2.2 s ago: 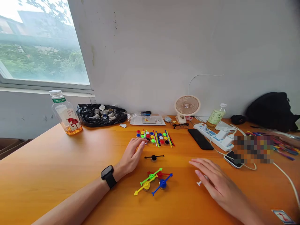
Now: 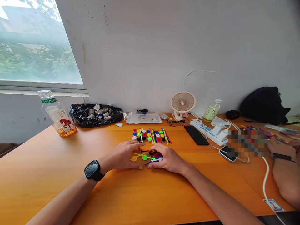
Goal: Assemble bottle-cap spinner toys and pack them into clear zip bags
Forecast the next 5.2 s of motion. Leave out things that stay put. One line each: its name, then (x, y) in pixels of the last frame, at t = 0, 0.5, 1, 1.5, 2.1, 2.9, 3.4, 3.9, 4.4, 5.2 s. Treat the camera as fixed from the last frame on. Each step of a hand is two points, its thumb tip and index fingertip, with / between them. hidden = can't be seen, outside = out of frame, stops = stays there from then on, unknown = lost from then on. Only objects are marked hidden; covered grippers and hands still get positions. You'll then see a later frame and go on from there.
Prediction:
yellow arrow spinner: (134, 158) (140, 154) hidden hidden (135, 156) stops
clear zip bag: (134, 117) (134, 117) (134, 117) (134, 117) (134, 117) (131, 114) (143, 121) (147, 123) (149, 125) (143, 126)
left hand: (144, 169)/(148, 144) (149, 168)/(151, 150) (150, 162)/(152, 153) (149, 161)/(151, 153) (143, 145)/(145, 137) (130, 112)/(129, 109) (144, 112)/(140, 105) (144, 119)/(143, 117) (144, 111)/(140, 113) (138, 113)/(151, 125)
right hand: (149, 167)/(149, 153) (148, 167)/(147, 154) (155, 165)/(153, 154) (156, 163)/(154, 154) (156, 156)/(157, 148) (161, 137)/(161, 136) (149, 118)/(148, 118) (151, 114)/(152, 116) (157, 119)/(157, 119) (153, 121)/(150, 117)

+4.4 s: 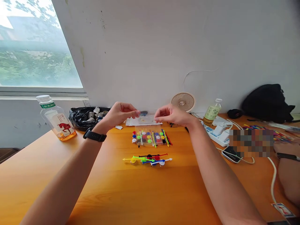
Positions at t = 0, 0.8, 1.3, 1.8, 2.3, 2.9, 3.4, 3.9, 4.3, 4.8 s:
yellow arrow spinner: (133, 160) (133, 160) (133, 160) (133, 160) (133, 160) (133, 160) (131, 158) (148, 116) (141, 126) (138, 127)
clear zip bag: (147, 127) (141, 129) (140, 124) (141, 124) (142, 123) (127, 121) (128, 122) (131, 122) (137, 124) (137, 125)
left hand: (142, 113)/(138, 116) (135, 116)/(149, 127) (143, 126)/(153, 120) (144, 130)/(154, 120) (138, 133)/(147, 120) (124, 133)/(128, 118) (123, 135)/(129, 118) (125, 134)/(134, 119) (134, 137)/(145, 126) (131, 136)/(141, 126)
right hand: (155, 121)/(156, 121) (151, 124)/(148, 119) (151, 119)/(153, 117) (151, 135)/(143, 132) (156, 130)/(152, 131) (143, 162)/(146, 155) (140, 154)/(141, 155) (154, 115)/(156, 116) (148, 123)/(148, 125) (145, 123)/(147, 124)

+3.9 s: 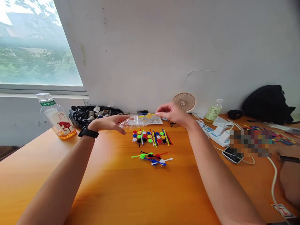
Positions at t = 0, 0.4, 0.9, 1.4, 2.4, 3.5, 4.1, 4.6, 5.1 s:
yellow arrow spinner: (149, 116) (142, 125) (139, 126) (130, 128) (131, 128) (136, 127) (135, 129) (135, 131) (129, 130)
green arrow spinner: (142, 156) (142, 156) (142, 156) (143, 156) (152, 115) (142, 126) (139, 129) (135, 131) (129, 131)
clear zip bag: (132, 121) (138, 124) (137, 124) (130, 123) (132, 123) (137, 124) (139, 125) (139, 128) (131, 127)
left hand: (126, 133)/(135, 118) (135, 136)/(146, 125) (131, 135)/(141, 126) (125, 132)/(133, 123) (126, 132)/(135, 124) (134, 135)/(146, 126) (134, 135)/(146, 127) (131, 135)/(143, 127) (126, 132)/(136, 124)
right hand: (156, 114)/(157, 116) (149, 122)/(149, 124) (146, 122)/(148, 123) (138, 159)/(139, 155) (154, 112)/(154, 112) (147, 124)/(147, 122) (143, 128)/(147, 123) (152, 128)/(150, 124) (145, 152)/(145, 150)

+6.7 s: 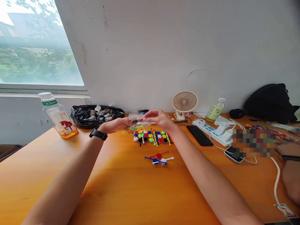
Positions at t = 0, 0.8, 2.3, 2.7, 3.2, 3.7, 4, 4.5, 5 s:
yellow arrow spinner: hidden (131, 134) (129, 150) (130, 151) hidden hidden hidden hidden hidden
green arrow spinner: (132, 128) (131, 134) (122, 147) (124, 148) (127, 150) stops
black arrow spinner: (135, 121) (129, 136) hidden hidden hidden hidden hidden hidden hidden
blue arrow spinner: (155, 161) (155, 161) (155, 155) (139, 123) (137, 135) (139, 135) (139, 137) (141, 129) (137, 138)
clear zip bag: (135, 123) (128, 130) (129, 147) (131, 147) (133, 149) stops
left hand: (132, 125)/(142, 122) (132, 123)/(143, 133) (135, 152)/(135, 142) (137, 154)/(137, 142) (139, 156)/(138, 142) (139, 157)/(139, 143) (140, 157)/(139, 142) (139, 157)/(139, 142) (140, 156)/(138, 145)
right hand: (144, 120)/(144, 118) (145, 125)/(144, 124) (150, 146)/(147, 145) (142, 114)/(143, 114) (136, 126)/(136, 127) (141, 125)/(138, 127) (141, 125)/(138, 127) (143, 119)/(139, 121) (140, 128)/(137, 131)

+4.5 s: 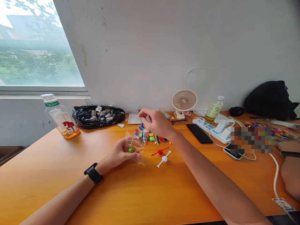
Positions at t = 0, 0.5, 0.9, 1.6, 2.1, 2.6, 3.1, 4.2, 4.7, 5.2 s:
blue arrow spinner: (142, 128) (138, 137) (140, 136) (140, 143) (138, 145) (138, 146) (139, 148) (138, 145) stops
red arrow spinner: (160, 152) (160, 152) (160, 152) (160, 152) (160, 152) (160, 152) (160, 152) (156, 147) (151, 135) (152, 123)
clear zip bag: (135, 148) (135, 148) (135, 147) (136, 143) (136, 141) (137, 141) (137, 143) (136, 140) stops
left hand: (141, 155)/(140, 141) (141, 154)/(139, 144) (141, 155)/(139, 142) (141, 155)/(140, 140) (141, 156)/(142, 148) (140, 153)/(141, 144) (140, 155)/(142, 145) (138, 151)/(138, 144) stops
right hand: (143, 118)/(140, 120) (141, 127)/(138, 130) (142, 125)/(137, 128) (144, 141)/(137, 129) (144, 135)/(138, 130) (149, 147)/(133, 128) (144, 139)/(136, 131) (160, 151)/(159, 145) (157, 131)/(155, 132) (154, 114)/(152, 114)

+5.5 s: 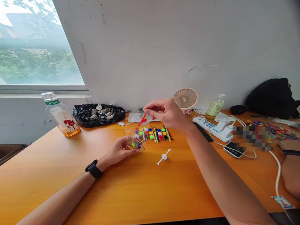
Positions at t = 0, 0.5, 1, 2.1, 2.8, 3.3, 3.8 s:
red arrow spinner: (143, 120) (142, 129) (142, 134) (142, 141) stops
white arrow spinner: (164, 157) (164, 157) (164, 157) (164, 157) (164, 157) (165, 158) (142, 123)
clear zip bag: (136, 139) (138, 139) (139, 139) (138, 140) (138, 137) (137, 136) (138, 133)
right hand: (145, 111)/(143, 113) (142, 120)/(140, 123) (142, 126)/(140, 128) (143, 138)/(147, 137) (151, 124)/(156, 128) (162, 162)/(158, 162) (145, 118)/(145, 115)

